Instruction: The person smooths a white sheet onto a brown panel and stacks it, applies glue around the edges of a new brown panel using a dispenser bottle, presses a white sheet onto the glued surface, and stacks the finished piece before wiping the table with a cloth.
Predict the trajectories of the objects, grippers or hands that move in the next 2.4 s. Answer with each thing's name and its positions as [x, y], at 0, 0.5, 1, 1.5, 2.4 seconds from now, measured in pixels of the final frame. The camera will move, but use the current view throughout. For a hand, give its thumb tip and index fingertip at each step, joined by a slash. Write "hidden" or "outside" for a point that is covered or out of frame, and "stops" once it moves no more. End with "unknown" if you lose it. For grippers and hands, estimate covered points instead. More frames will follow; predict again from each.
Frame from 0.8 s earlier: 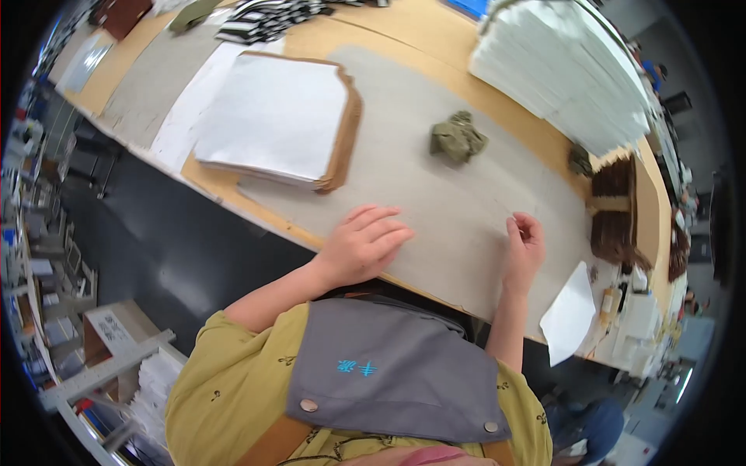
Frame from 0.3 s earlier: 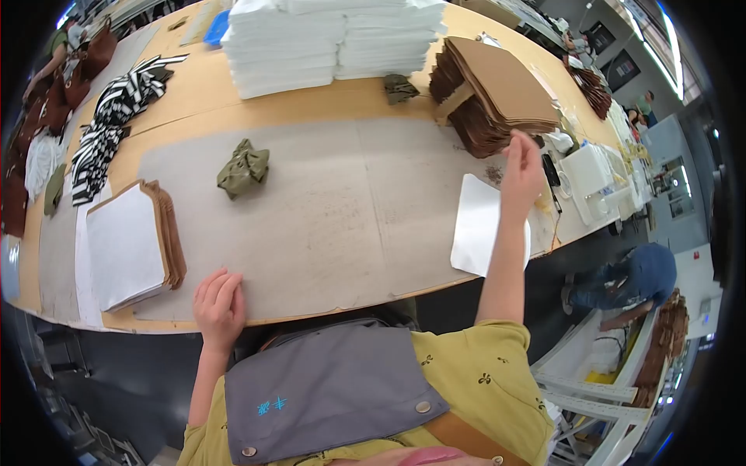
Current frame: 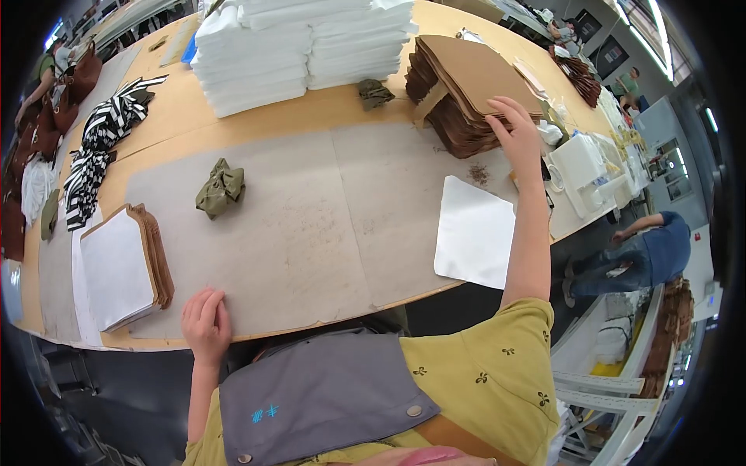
brown panel: [478, 73] [478, 73] [481, 72] [479, 65] [332, 219]
crumpled olive green cloth: [220, 189] [220, 189] [220, 189] [220, 189] [177, 165]
left hand: [218, 304]/[219, 295] [217, 305]/[219, 297] [217, 304]/[219, 296] [218, 303]/[219, 295] [202, 185]/[203, 165]
right hand: [491, 116]/[493, 102] [486, 117]/[487, 109] [488, 106]/[490, 103] [502, 87]/[506, 91] [305, 262]/[304, 260]

